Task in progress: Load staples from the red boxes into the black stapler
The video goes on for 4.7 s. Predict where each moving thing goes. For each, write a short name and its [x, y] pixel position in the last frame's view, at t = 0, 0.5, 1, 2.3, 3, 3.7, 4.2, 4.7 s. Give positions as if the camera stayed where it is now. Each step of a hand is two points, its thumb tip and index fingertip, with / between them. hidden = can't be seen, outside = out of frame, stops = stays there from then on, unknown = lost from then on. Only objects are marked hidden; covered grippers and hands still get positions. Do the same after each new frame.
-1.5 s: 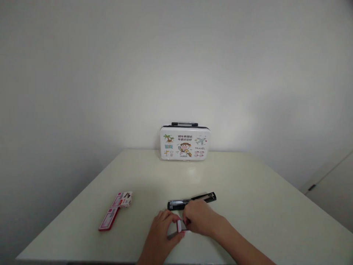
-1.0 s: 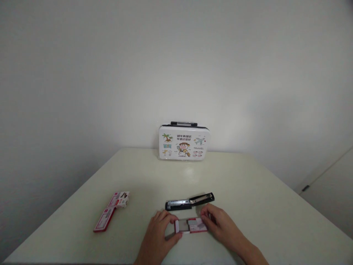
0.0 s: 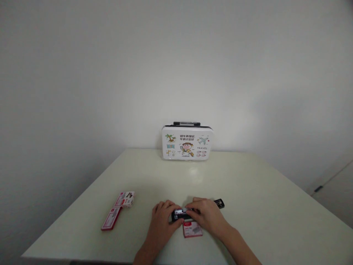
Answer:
black stapler: [193, 211] [193, 211] [196, 210] [201, 206] [186, 214] stops
red staple box with sliding tray: [192, 229] [192, 229] [192, 229] [180, 224] [177, 219] hidden hidden hidden
red staple box with white label: [111, 218] [111, 218] [111, 218] [111, 218] [113, 216] [175, 218] stops
red staple box with white label: [120, 199] [120, 199] [120, 199] [120, 199] [120, 199] [120, 199] [120, 199] [115, 224]
left hand: [182, 221]/[182, 212] [182, 220]/[182, 211] [182, 220]/[182, 211] [171, 240]/[188, 217] [124, 211]/[115, 209] [173, 232]/[177, 207] [125, 198]/[126, 188] [121, 224]/[114, 208]
right hand: [188, 211]/[186, 213] [187, 213]/[185, 209] [195, 211]/[194, 215] [198, 202]/[198, 197] [185, 210]/[186, 203] stops

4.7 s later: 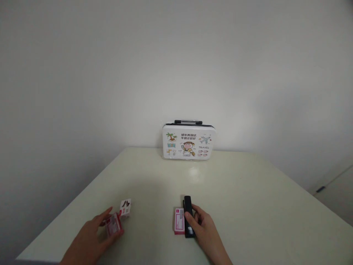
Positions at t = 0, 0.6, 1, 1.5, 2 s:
black stapler: [189, 216] [189, 215] [189, 215] [189, 215] [200, 212]
red staple box with white label: [114, 225] [180, 219] [180, 221] [180, 221] [194, 217]
small white box: [125, 208] [125, 208] [143, 200] [186, 203] [196, 199]
left hand: [120, 226]/[113, 208] [180, 229]/[176, 200] [142, 199]/[140, 194] [173, 196]/[176, 193] [191, 202]/[190, 202]
right hand: [187, 211]/[186, 206] [187, 212]/[187, 205] [187, 213]/[187, 206] [189, 212]/[189, 203] [194, 232]/[193, 206]

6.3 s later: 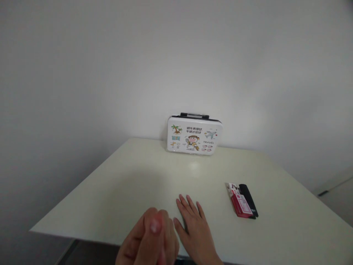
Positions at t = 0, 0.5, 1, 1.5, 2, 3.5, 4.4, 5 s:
black stapler: [249, 200] [249, 200] [249, 200] [234, 198] [193, 196] [192, 201] [204, 201] [204, 201]
red staple box with white label: [243, 205] [243, 205] [243, 205] [228, 202] [170, 198] [151, 184] stops
small white box: [233, 189] [233, 189] [233, 189] [223, 186] [174, 184] [177, 179] stops
right hand: [178, 220]/[176, 199] [178, 220]/[176, 201] [194, 219]/[191, 201] [233, 195]/[235, 182] [191, 195]/[198, 182] [190, 204]/[187, 189] [203, 214]/[201, 227] [195, 204]/[191, 202]

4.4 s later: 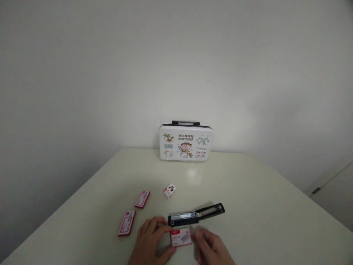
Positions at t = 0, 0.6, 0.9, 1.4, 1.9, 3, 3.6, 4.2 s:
black stapler: [196, 215] [196, 215] [196, 215] [196, 215] [196, 215] [180, 210] [181, 211] [191, 213]
red staple box with sliding tray: [181, 236] [180, 235] [177, 234] [171, 237] [179, 233] [181, 231] [137, 222] [157, 210]
red staple box with white label: [142, 199] [142, 199] [142, 199] [142, 199] [142, 199] [142, 199] [142, 199] [152, 194]
left hand: [170, 249]/[172, 232] [170, 244]/[172, 229] [170, 245]/[173, 227] [170, 246]/[172, 229] [166, 244]/[168, 227] [178, 244]/[177, 224] [141, 220]/[130, 213] [163, 210]/[158, 188]
right hand: [197, 229]/[197, 244] [188, 218]/[184, 216] [181, 218]/[179, 218] [173, 223]/[170, 226] [193, 232]/[192, 236] [180, 217]/[181, 211] [182, 215]/[181, 209] [188, 205]/[191, 209]

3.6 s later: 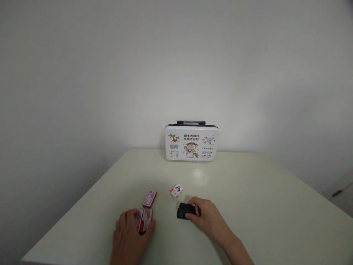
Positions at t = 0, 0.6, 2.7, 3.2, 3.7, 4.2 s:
black stapler: [189, 211] [199, 213] [137, 203] stops
red staple box with sliding tray: [146, 220] [165, 209] [127, 211] stops
red staple box with white label: [137, 219] hidden hidden [116, 211] stops
red staple box with white label: [150, 199] [159, 193] [123, 192] stops
small white box: [176, 191] [176, 191] [131, 192] stops
left hand: [150, 218]/[139, 212] [171, 209]/[165, 188] [126, 197]/[129, 185] [187, 222]/[186, 203] [186, 222]/[185, 203] [183, 220]/[186, 204]
right hand: [189, 216]/[189, 210] [195, 206]/[199, 210] [156, 196]/[159, 187] [195, 221]/[196, 203] [194, 223]/[195, 204] [193, 226]/[193, 206]

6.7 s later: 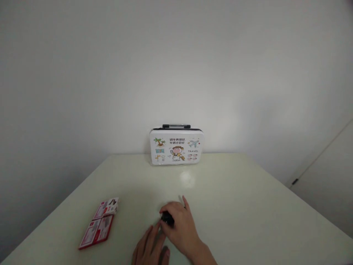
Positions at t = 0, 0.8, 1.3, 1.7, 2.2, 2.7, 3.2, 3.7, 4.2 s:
black stapler: [169, 219] [184, 211] [184, 211] [184, 211] [184, 211] [184, 211] [184, 211] [184, 211] [185, 218]
red staple box with sliding tray: [104, 229] [107, 223] [180, 246] [188, 238] [181, 242] [179, 242] [188, 237] [189, 241] [186, 241]
right hand: [167, 222]/[160, 213] [217, 218]/[212, 212] [187, 235]/[190, 247] [200, 228]/[202, 229] [190, 236]/[185, 239] [189, 237]/[184, 241] [206, 237]/[199, 225] [194, 243]/[188, 238] [175, 225]/[171, 225]

